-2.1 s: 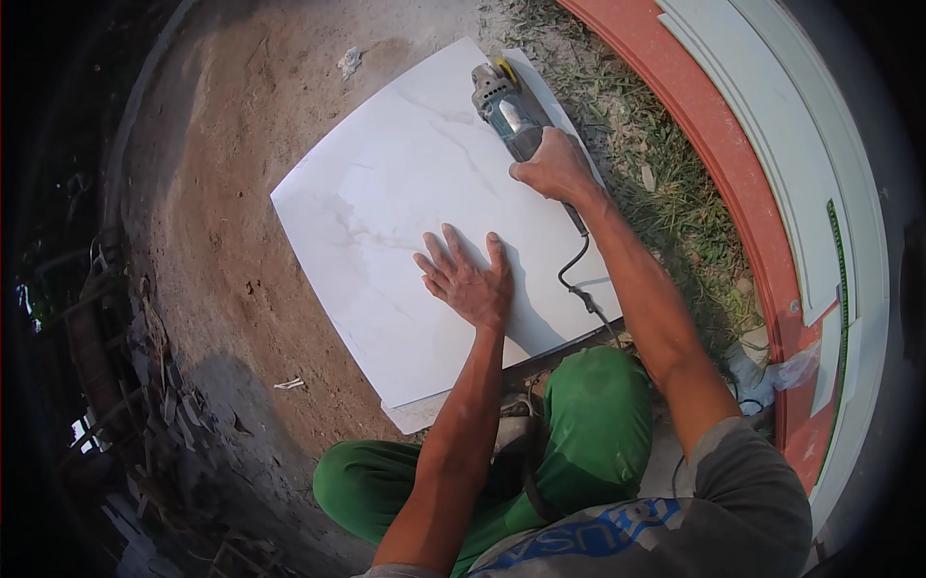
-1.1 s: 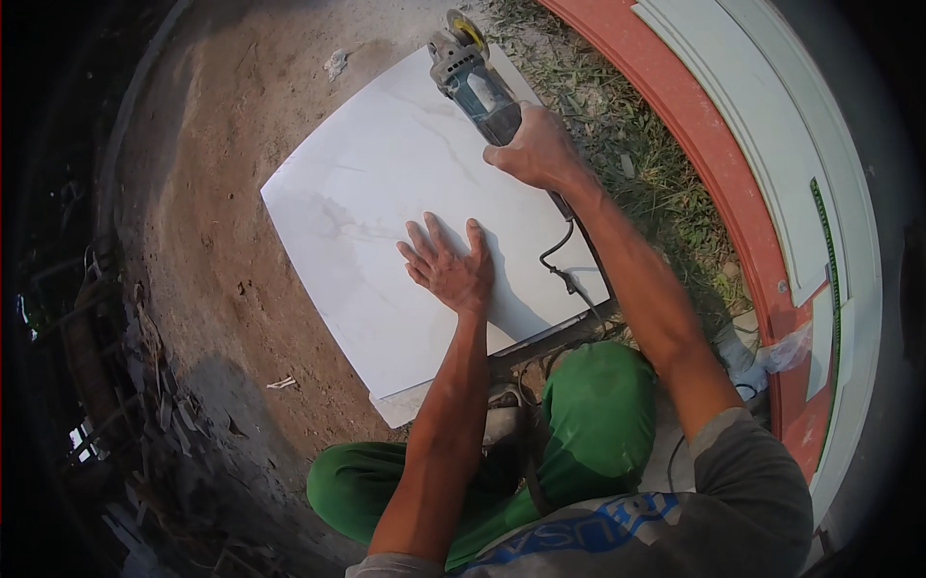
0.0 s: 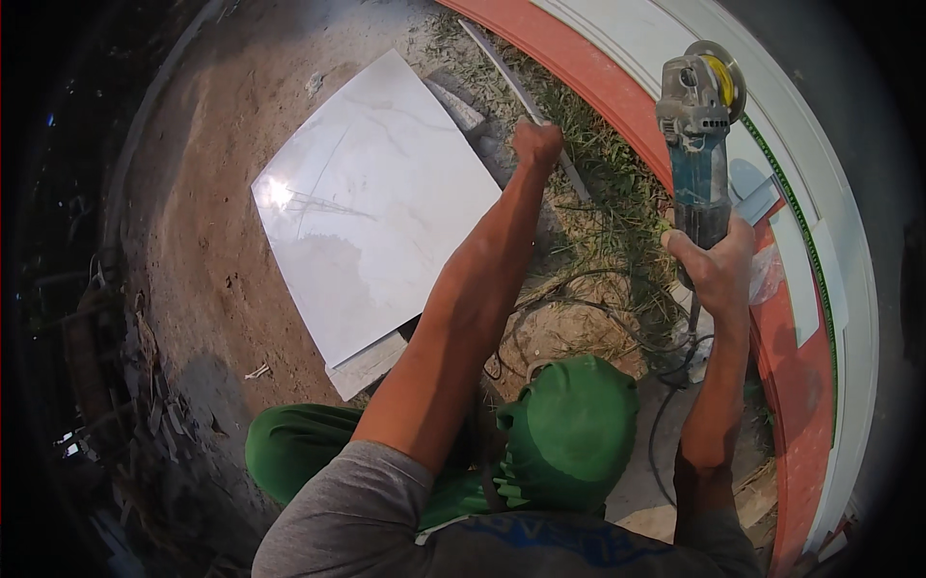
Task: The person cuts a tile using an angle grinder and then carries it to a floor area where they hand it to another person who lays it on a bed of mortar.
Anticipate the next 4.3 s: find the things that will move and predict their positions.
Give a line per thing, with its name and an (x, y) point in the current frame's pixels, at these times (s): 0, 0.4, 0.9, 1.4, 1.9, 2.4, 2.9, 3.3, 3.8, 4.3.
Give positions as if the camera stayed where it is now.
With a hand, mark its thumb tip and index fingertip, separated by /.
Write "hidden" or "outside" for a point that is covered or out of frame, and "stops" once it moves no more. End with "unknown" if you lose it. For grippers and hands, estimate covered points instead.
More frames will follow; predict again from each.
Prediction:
teal angle grinder with yellow disc: (700, 166) (620, 152) (543, 213) (572, 241) (540, 118) (471, 77) (473, 85) (471, 95) (467, 90) (463, 81)
left hand: (544, 127)/(536, 133) (561, 179)/(570, 180) (569, 232)/(578, 234) (565, 256)/(618, 243) (498, 190)/(514, 181) (368, 179)/(341, 178) unknown
right hand: (673, 236)/(684, 214) (608, 230)/(619, 214) (563, 295)/(593, 262) (608, 287)/(571, 279) (541, 160)/(545, 167) (477, 111)/(498, 111) (479, 118)/(499, 119) (482, 129)/(499, 135) (477, 125)/(499, 126) (471, 115)/(496, 108)

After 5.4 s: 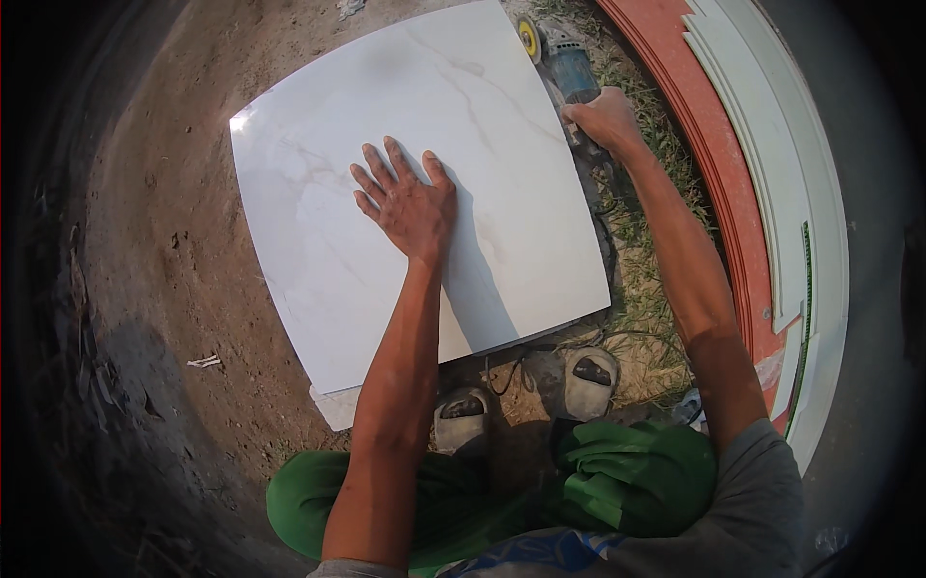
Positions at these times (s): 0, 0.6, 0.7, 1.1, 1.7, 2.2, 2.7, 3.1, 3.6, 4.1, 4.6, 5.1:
teal angle grinder with yellow disc: (572, 74) (569, 67) (567, 66) (566, 62) (562, 59) (559, 55) (558, 52) (555, 47) (555, 46) (554, 40) (551, 38) (548, 33)
right hand: (569, 115)/(587, 115) (568, 107)/(584, 114) (567, 107)/(583, 114) (565, 103)/(581, 111) (563, 98)/(582, 105) (561, 95)/(579, 102) (559, 92)/(580, 95) (556, 86)/(576, 94) (555, 82)/(576, 90) (552, 78)/(572, 85) (550, 74)/(569, 82) (547, 70)/(567, 76)

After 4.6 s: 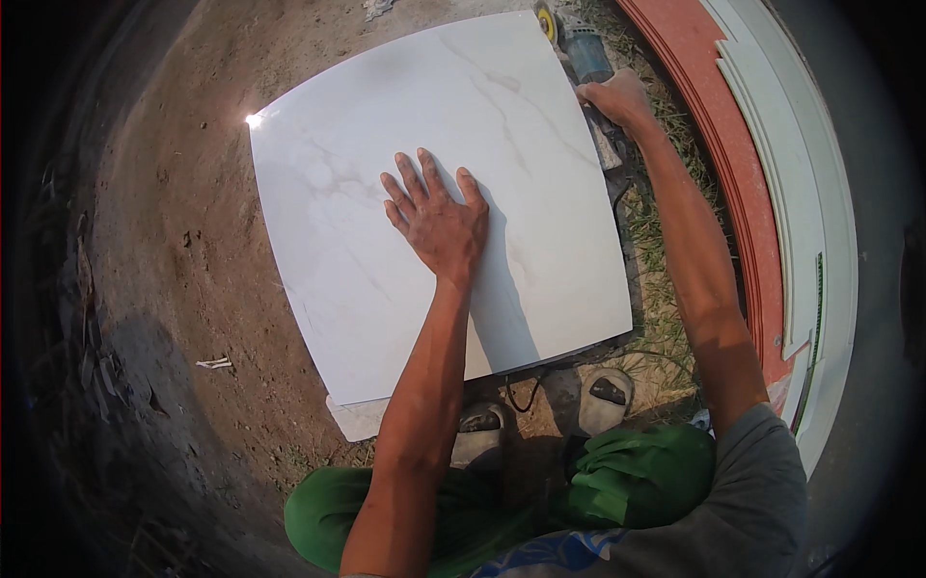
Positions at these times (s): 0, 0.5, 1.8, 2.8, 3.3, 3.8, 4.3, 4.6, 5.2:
teal angle grinder with yellow disc: (586, 55) (584, 49) (590, 67) (603, 95) (606, 100) (611, 112) (621, 137) (664, 170) (713, 249)
right hand: (584, 93)/(602, 101) (581, 88)/(600, 95) (587, 111)/(603, 111) (599, 136)/(616, 142) (602, 142)/(618, 142) (605, 155)/(624, 154) (614, 181)/(630, 190) (652, 216)/(665, 217) (694, 293)/(700, 289)

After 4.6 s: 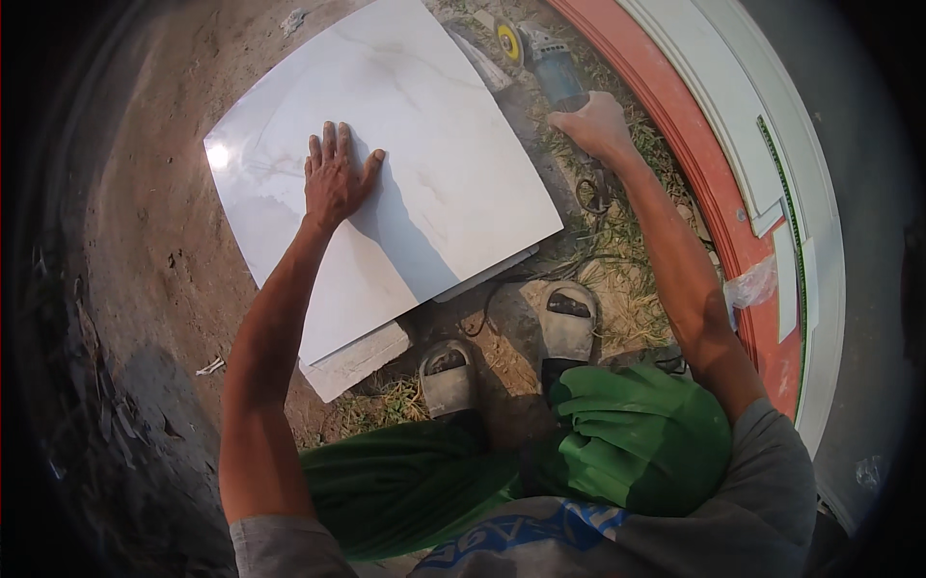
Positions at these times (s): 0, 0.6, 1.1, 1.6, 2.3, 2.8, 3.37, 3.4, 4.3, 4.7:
teal angle grinder with yellow disc: (556, 77) (624, 130) (630, 130) (623, 128) (613, 132) (566, 144) (552, 151) (552, 149) (546, 139) (546, 135)
large white marble-patterned tile: (376, 168) (374, 164) (384, 155) (373, 128) (394, 160) (378, 184) stops
left hand: (380, 161)/(342, 128) (429, 292)/(430, 221) (388, 286)/(405, 217) (302, 267)/(328, 219) (376, 298)/(406, 225) (411, 288)/(421, 266) (422, 280)/(430, 258) (425, 278)/(431, 258) (437, 274)/(440, 246) (428, 280)/(437, 256)
right hand: (556, 120)/(574, 121) (618, 177)/(630, 177) (621, 182)/(635, 180) (614, 181)/(630, 185) (604, 184)/(619, 190) (570, 195)/(585, 197) (558, 199)/(578, 192) (558, 198)/(578, 190) (550, 186)/(569, 184) (550, 183)/(572, 177)

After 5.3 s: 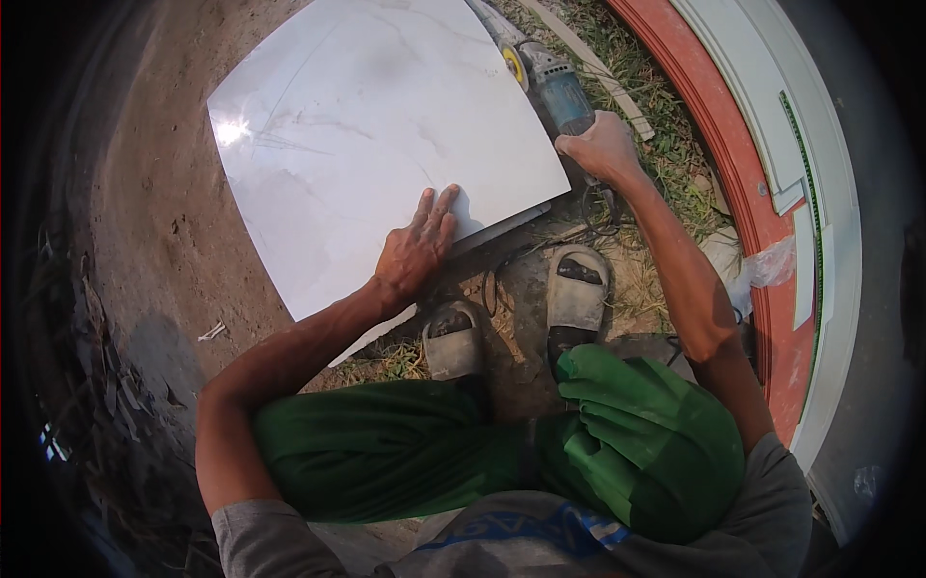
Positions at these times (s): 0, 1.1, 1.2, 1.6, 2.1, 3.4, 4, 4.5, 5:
teal angle grinder with yellow disc: (561, 97) (556, 85) (554, 83) (554, 79) (551, 78) (544, 62) (540, 57) (536, 52) (529, 44)
left hand: (438, 237)/(446, 212) (451, 228)/(457, 193) (451, 229)/(458, 195) (451, 230)/(458, 196) (449, 230)/(456, 201) (455, 223)/(459, 186) (454, 227)/(457, 200) (451, 220)/(455, 185) (451, 228)/(452, 205)
right hand: (564, 145)/(588, 144) (557, 133)/(579, 130) (557, 132)/(579, 129) (555, 126)/(577, 130) (554, 120)/(578, 121) (546, 106)/(570, 115) (544, 100)/(568, 105) (539, 93)/(564, 106) (534, 86)/(559, 100)

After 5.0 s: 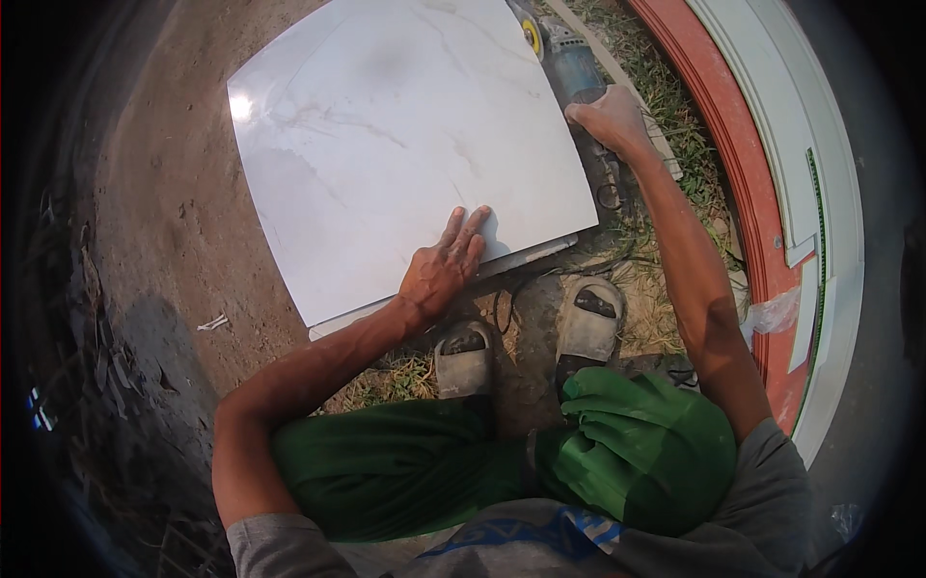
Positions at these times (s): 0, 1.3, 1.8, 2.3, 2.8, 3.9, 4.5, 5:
teal angle grinder with yellow disc: (574, 71) (644, 132) (643, 186) (666, 189) (668, 190) (650, 195) (656, 201) (656, 201)
large white marble-patterned tile: (407, 146) (443, 140) (443, 140) (443, 140) (443, 140) (443, 140) (428, 142) (332, 17)
left hand: (477, 250)/(479, 225) (634, 97)/(648, 109) (638, 162)/(638, 176) (631, 174)/(648, 190) (645, 382)/(641, 355) (428, 292)/(447, 295) (370, 260)/(394, 254) (231, 136)/(245, 131)
right hand: (574, 115)/(596, 131) (633, 173)/(623, 175) (640, 226)/(626, 225) (645, 236)/(654, 238) (649, 227)/(660, 227) (644, 233)/(662, 221) (671, 244)/(702, 231) (708, 522)/(716, 514)

